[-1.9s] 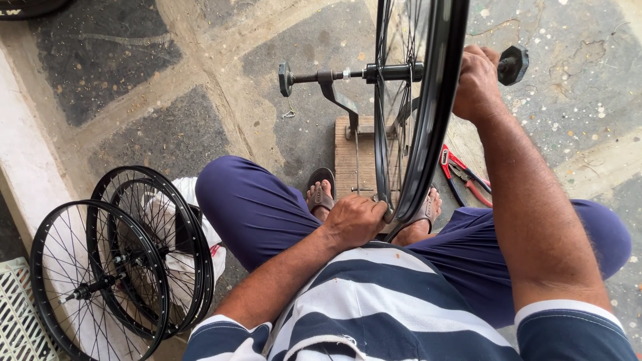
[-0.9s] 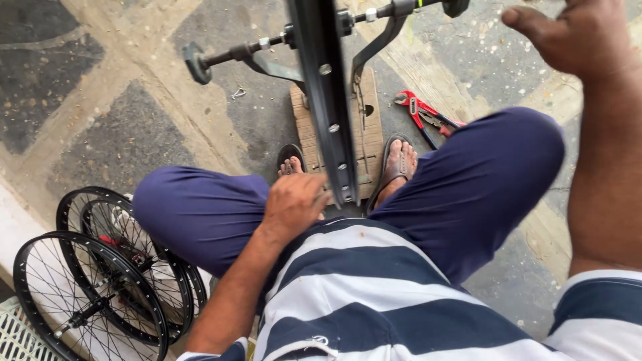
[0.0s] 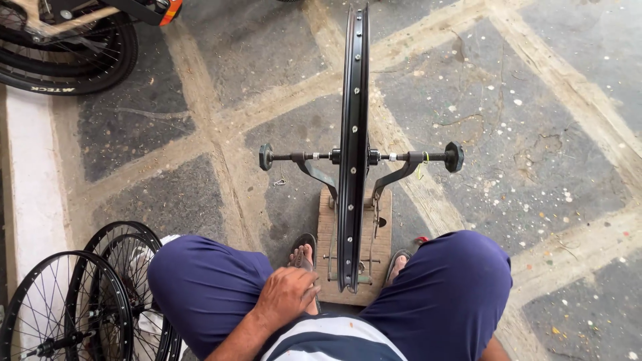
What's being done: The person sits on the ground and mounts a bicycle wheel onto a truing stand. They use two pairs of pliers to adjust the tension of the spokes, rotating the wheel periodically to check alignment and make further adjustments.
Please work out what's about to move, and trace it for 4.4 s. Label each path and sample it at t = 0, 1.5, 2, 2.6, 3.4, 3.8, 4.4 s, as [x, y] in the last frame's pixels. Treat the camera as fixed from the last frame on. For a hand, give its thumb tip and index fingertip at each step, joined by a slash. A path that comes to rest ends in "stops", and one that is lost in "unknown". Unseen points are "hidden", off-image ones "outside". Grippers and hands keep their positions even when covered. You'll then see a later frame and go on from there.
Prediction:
red and blue groove-joint pliers: [517, 178] [420, 230] [519, 258] [442, 230] [410, 212] [410, 212] [398, 228]
red-handled combination pliers: hidden [377, 273] [371, 277] [223, 170] [294, 165] stops
left hand: [318, 290]/[313, 278] [367, 306]/[365, 238] [362, 313]/[367, 286] [254, 216]/[249, 186] [311, 192]/[307, 181] [313, 190]/[309, 183] [312, 186]/[308, 161]
right hand: [445, 253]/[457, 250] [432, 250]/[403, 230] [558, 252]/[548, 243] [448, 218]/[429, 222] [410, 213]/[403, 208] [410, 212]/[404, 210] [391, 222]/[387, 222]

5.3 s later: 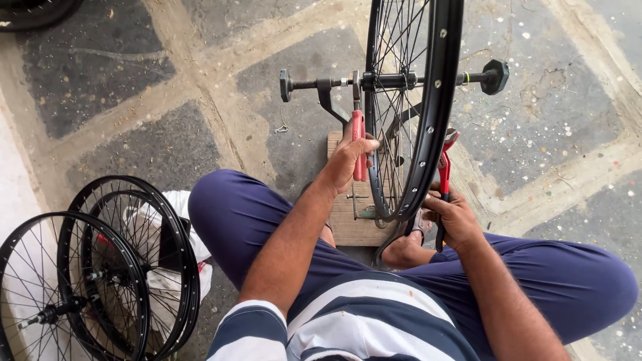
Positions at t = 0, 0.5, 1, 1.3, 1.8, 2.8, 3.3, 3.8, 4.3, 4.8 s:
red and blue groove-joint pliers: [444, 180] [441, 187] [441, 186] [439, 190] [437, 196] [417, 127] [426, 122] [418, 126] stops
left hand: [373, 145]/[359, 114] [369, 148]/[358, 127] [371, 151]/[365, 137] [370, 149]/[364, 139] [372, 147]/[352, 118] [369, 154]/[357, 115] [370, 149]/[360, 114] [372, 154]/[356, 112] [371, 156]/[354, 111] [372, 161]/[362, 117]
right hand: [426, 195]/[425, 187] [422, 199]/[422, 187] [421, 199]/[424, 190] [421, 200]/[421, 189] [416, 193]/[416, 183] [399, 146]/[402, 136] [415, 146]/[412, 144] [399, 144]/[406, 124] [396, 145]/[405, 129] [404, 155]/[405, 142]

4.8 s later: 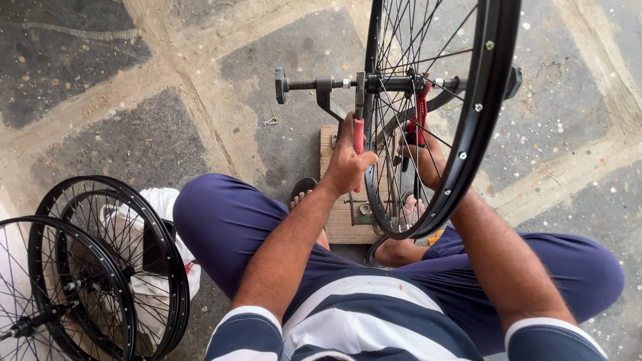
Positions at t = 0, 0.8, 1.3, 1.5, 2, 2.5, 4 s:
red and blue groove-joint pliers: [419, 122] [423, 128] [421, 128] [422, 128] [425, 134] [434, 209] [432, 209]
red-handled combination pliers: [359, 122] [362, 124] [359, 124] [357, 123] [361, 126] [350, 146] [354, 112]
left hand: [371, 158]/[360, 110] [371, 158]/[355, 106] [371, 161]/[353, 108] [368, 160]/[352, 107] [373, 160]/[356, 108] [368, 171]/[359, 133] [367, 142]/[358, 130]
right hand: [402, 149]/[402, 135] [404, 155]/[403, 145] [401, 153]/[401, 132] [405, 156]/[403, 139] [415, 157]/[406, 155] [429, 183]/[424, 168] [423, 182]/[418, 172]

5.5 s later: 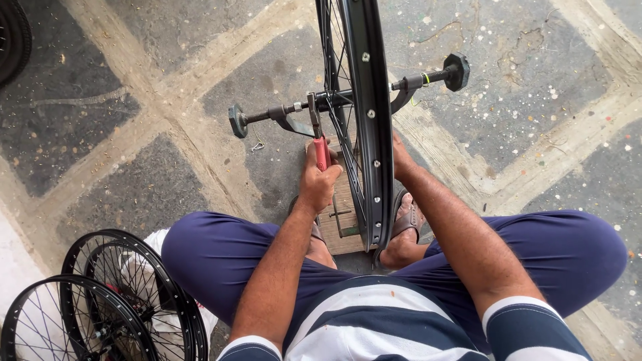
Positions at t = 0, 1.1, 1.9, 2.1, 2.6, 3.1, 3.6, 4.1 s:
black spoked bicycle wheel: [356, 98] [356, 98] [356, 98] [356, 98] [344, 90] [338, 83] [347, 83] [336, 89]
red and blue groove-joint pliers: hidden hidden [465, 164] [556, 242] [523, 142] [487, 141] [482, 149] [483, 149]
red-handled combination pliers: [320, 142] [319, 140] [322, 211] [481, 246] [465, 163] [441, 173] [438, 179] [438, 173]
left hand: [338, 167]/[329, 142] [335, 168]/[327, 142] [341, 235]/[317, 198] [435, 281]/[425, 242] [387, 207]/[350, 166] [350, 233]/[344, 222] [353, 229]/[349, 219] [351, 233]/[350, 226]
right hand: [363, 156]/[367, 127] [378, 158]/[375, 162] [418, 209]/[426, 181] [474, 263]/[490, 218] [478, 151]/[499, 133] [449, 152]/[465, 140] [448, 157]/[465, 144] [454, 149]/[470, 139]

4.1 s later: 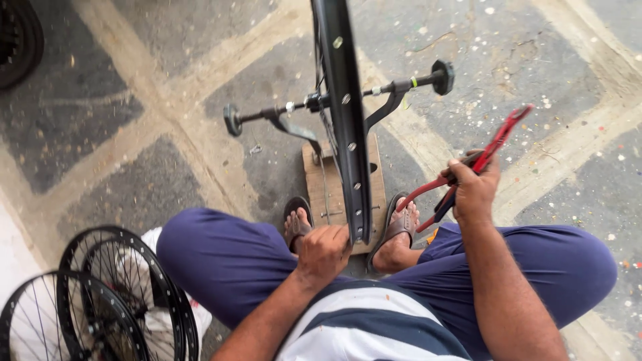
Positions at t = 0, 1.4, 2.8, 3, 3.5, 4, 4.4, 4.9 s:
black spoked bicycle wheel: [341, 100] [360, 95] [392, 146] [394, 150] [362, 163] [334, 161] [351, 162] [350, 152]
red and blue groove-joint pliers: [483, 162] [424, 177] [415, 173] stops
red-handled combination pliers: [439, 186] [442, 206] [432, 198] stops
left hand: [349, 239]/[348, 232] [358, 240]/[351, 222] [353, 233]/[350, 221] [353, 232]/[351, 221] [334, 208]/[314, 195] [340, 208]/[340, 201] [341, 207]/[335, 202] [341, 202]/[324, 199]
right hand: [454, 161]/[470, 152] [423, 176]/[431, 162] [384, 196]/[384, 194] [384, 205]/[385, 198] [367, 206]/[368, 209] [359, 208]/[364, 216] [371, 198]/[368, 209] [381, 177]/[379, 191]

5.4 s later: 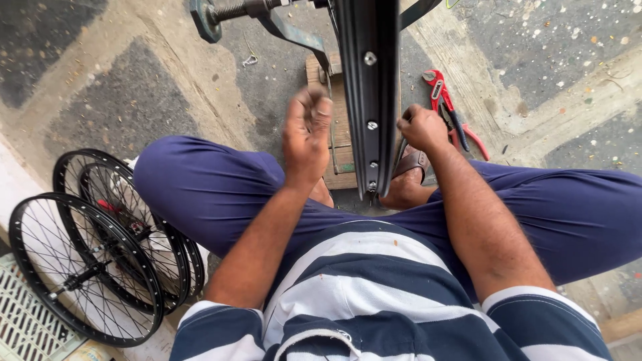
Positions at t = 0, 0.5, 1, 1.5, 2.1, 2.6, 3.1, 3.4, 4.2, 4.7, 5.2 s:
black spoked bicycle wheel: [368, 55] [434, 57] [440, 66] [429, 54] [443, 48] [440, 32] outside [470, 6] [462, 11] [463, 9] [465, 3]
small metal spoke wrench: hidden hidden hidden hidden hidden hidden [442, 111] [424, 114] [392, 122] [387, 121] [396, 127]
left hand: [329, 108]/[322, 89] [381, 192]/[382, 164] [372, 182]/[370, 167] [403, 214]/[388, 193] [376, 182]/[373, 167] [358, 119]/[353, 100] [376, 82]/[378, 86] [366, 80]/[369, 80] [385, 93]/[388, 90] [384, 95]/[388, 93] [403, 138]/[390, 120]
right hand: [399, 121]/[409, 120] [384, 149]/[385, 140] [374, 152]/[367, 143] [379, 145]/[383, 145] [379, 151]/[380, 147] [421, 136]/[421, 132] [434, 115]/[439, 101] [419, 115]/[424, 104] [391, 126]/[392, 110] [383, 126]/[385, 114] [397, 156]/[405, 140]

